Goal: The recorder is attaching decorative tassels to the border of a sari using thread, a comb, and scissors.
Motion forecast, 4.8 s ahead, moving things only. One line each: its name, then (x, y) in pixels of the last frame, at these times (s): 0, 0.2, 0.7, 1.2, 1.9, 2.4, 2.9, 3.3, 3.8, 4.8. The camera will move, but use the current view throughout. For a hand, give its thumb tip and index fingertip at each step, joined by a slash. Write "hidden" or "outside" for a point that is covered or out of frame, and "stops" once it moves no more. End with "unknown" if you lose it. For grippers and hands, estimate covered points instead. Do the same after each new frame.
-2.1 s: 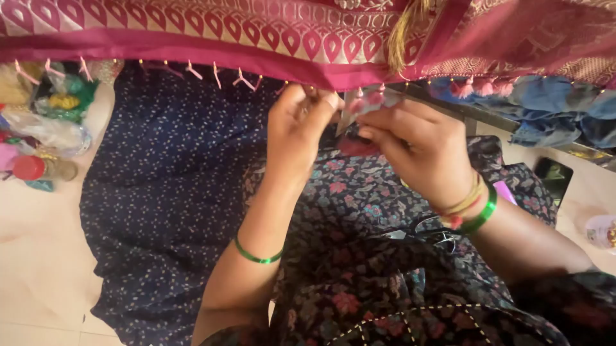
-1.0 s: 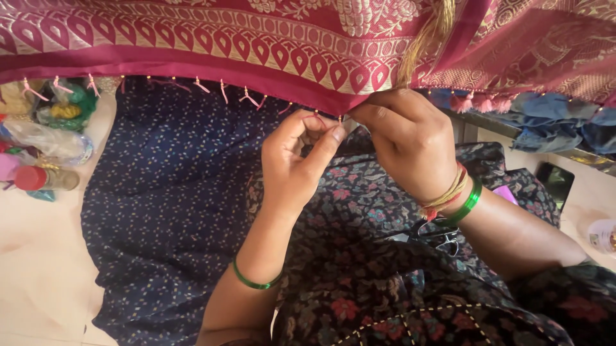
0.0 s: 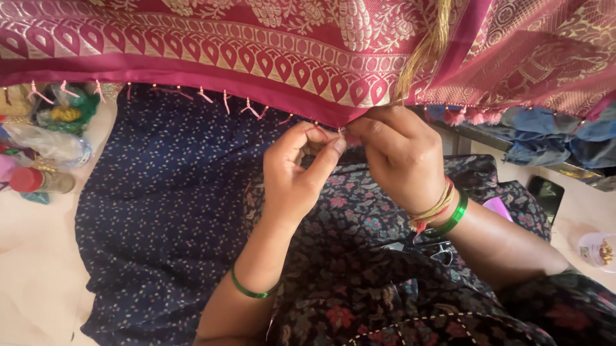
pink tassel thread bundle: hidden hidden hidden (359, 143) (341, 148) (342, 148) (361, 97) (412, 76) (396, 139) (333, 119)
thin metal needle: hidden hidden hidden hidden hidden hidden (386, 72) (504, 29) hidden hidden
left hand: (340, 143)/(336, 143) (343, 141)/(340, 142) (346, 138)/(338, 136) (351, 126)/(369, 135) (342, 117)/(353, 137) (343, 108)/(357, 123) (336, 115)/(353, 134) (340, 121)/(357, 132) (337, 142)/(342, 136) (308, 122)/(308, 106)
right hand: (368, 134)/(353, 125) (368, 135)/(354, 122) (376, 144)/(362, 138) (389, 128)/(388, 125) (359, 104)/(366, 98) (375, 99)/(380, 94) (418, 62)/(496, 25) (546, 19)/(586, 14) (556, 135)/(600, 99) (335, 123)/(324, 141)

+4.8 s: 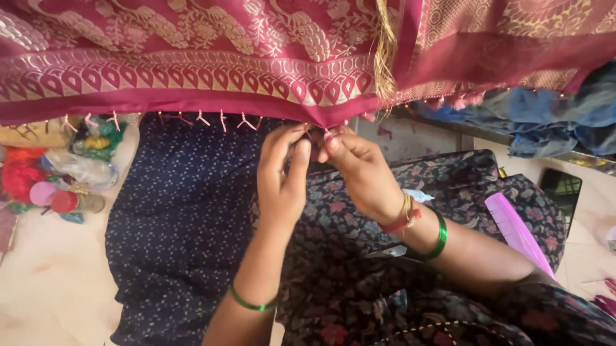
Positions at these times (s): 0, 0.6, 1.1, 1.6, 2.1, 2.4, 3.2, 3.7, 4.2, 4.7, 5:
pink plastic comb: (520, 234) (520, 234) (520, 234) (520, 234) (520, 234) (520, 234) (427, 200) (378, 185) (378, 150) (380, 164) (381, 178)
pink tassel thread bundle: (328, 137) (337, 152) (317, 159) (323, 149) (325, 142) (329, 151) (306, 147) (301, 168) (308, 155) stops
left hand: (304, 143)/(303, 128) (316, 137)/(323, 134) (316, 143)/(328, 147) (320, 152)/(320, 143) (315, 130)/(327, 136) (316, 129)/(326, 125) (298, 122)/(314, 129) (303, 129)/(318, 137) (307, 132)/(319, 143) (311, 131)/(323, 138) (311, 128)/(322, 137)
right hand: (332, 141)/(323, 158) (358, 170)/(346, 179) (330, 206)/(326, 199) (320, 129)/(310, 144) (332, 150)/(321, 146) (402, 192)/(403, 181) (452, 199)/(447, 190) (352, 189)/(332, 198) (358, 149)/(350, 135) (353, 173)/(335, 174) (361, 188)/(344, 179)

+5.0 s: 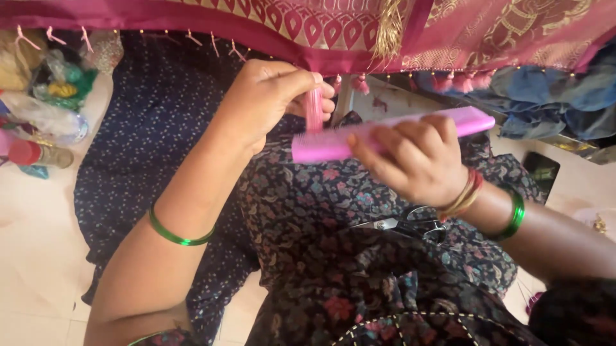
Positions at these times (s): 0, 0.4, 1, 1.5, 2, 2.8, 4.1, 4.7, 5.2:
pink plastic comb: (393, 135) (331, 225) stops
pink tassel thread bundle: (314, 109) (319, 109) (324, 97) (324, 93) (325, 101) (317, 98) (319, 99) (311, 103) (322, 97)
thin gold thread strand: hidden hidden hidden hidden hidden (371, 69) (353, 102) hidden hidden
left hand: (316, 76)/(327, 88) (323, 104)/(330, 107) (305, 86)/(297, 68) (327, 102)/(322, 96) (323, 99)/(330, 94) (322, 102)/(320, 94) (311, 88)/(327, 89) (298, 90)/(315, 89) (318, 98)/(330, 99)
right hand: (366, 148)/(350, 137) (336, 206)/(332, 190) (331, 101)/(320, 109) (340, 67)/(323, 67) (330, 105)/(314, 104) (431, 24)/(425, 22) (384, 131)/(380, 127) (554, 99)/(544, 101) (324, 154)/(303, 128)

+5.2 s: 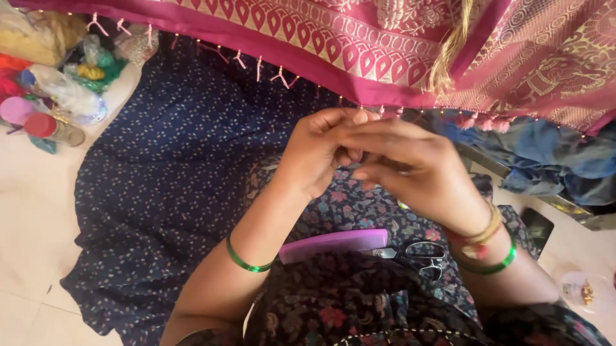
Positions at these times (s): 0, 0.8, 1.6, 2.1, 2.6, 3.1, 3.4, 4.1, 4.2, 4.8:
pink tassel thread bundle: (361, 118) (357, 118) hidden hidden (341, 109) (342, 110) stops
left hand: (358, 118)/(367, 121) (352, 111)/(362, 114) (342, 115)/(350, 114) (337, 112)/(330, 104) (333, 112)/(340, 108) (333, 113)/(333, 108) (324, 113)/(332, 103) (338, 117)/(342, 109) (340, 116)/(342, 109) (334, 110)/(343, 95)
right hand: (360, 170)/(348, 141) (354, 160)/(363, 128) (338, 102)/(323, 86) (336, 91)/(338, 87) (361, 112)/(365, 106) (350, 98)/(337, 97) (337, 78)/(333, 72) (374, 113)/(361, 106) (377, 122)/(357, 115) (345, 86)/(345, 81)

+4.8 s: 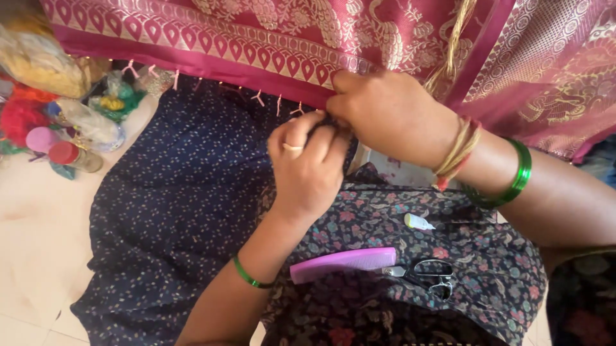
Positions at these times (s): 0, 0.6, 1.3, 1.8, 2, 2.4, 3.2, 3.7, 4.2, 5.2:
pink tassel thread bundle: (351, 140) (353, 139) (344, 150) (349, 153) (350, 154) (344, 155) (350, 162) (355, 168) (367, 171) hidden
left hand: (341, 141)/(348, 127) (349, 143)/(345, 136) (330, 132)/(325, 128) (321, 118)/(315, 122) (340, 134)/(349, 138) (330, 132)/(326, 127) (358, 149)/(355, 144) (349, 144)/(347, 148) (351, 150)/(354, 149) (370, 149)/(383, 120)
right hand: (349, 119)/(349, 114) (362, 138)/(356, 136) (356, 137)/(354, 137) (355, 136)/(353, 137) (354, 137)/(352, 136) (352, 140)/(352, 138) (374, 145)/(368, 134) (360, 152)/(352, 136) (363, 154)/(363, 137) (368, 156)/(361, 147)

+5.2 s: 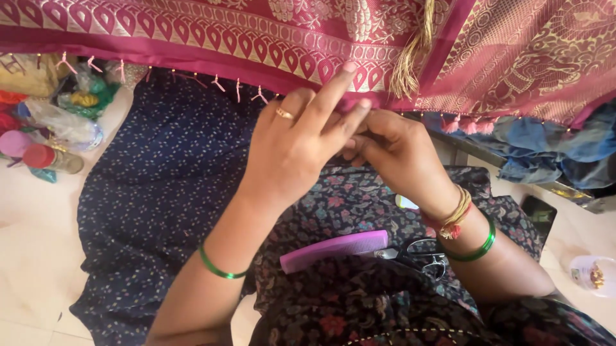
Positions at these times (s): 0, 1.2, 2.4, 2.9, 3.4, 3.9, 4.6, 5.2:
pink tassel thread bundle: hidden (330, 146) (327, 152) (341, 148) (333, 129) (327, 144) (326, 121) (320, 97)
left hand: (351, 134)/(362, 102) (319, 117)/(312, 122) (323, 131)/(321, 132) (333, 131)/(329, 127) (333, 138)/(328, 131) (318, 123)/(312, 127) (324, 136)/(322, 133) (313, 105)/(307, 110)
right hand: (353, 141)/(346, 132) (370, 137)/(343, 130) (338, 132)/(327, 122) (351, 128)/(349, 120) (361, 122)/(363, 112) (360, 127)/(362, 130) (376, 203)/(368, 194) (470, 323)/(457, 303)

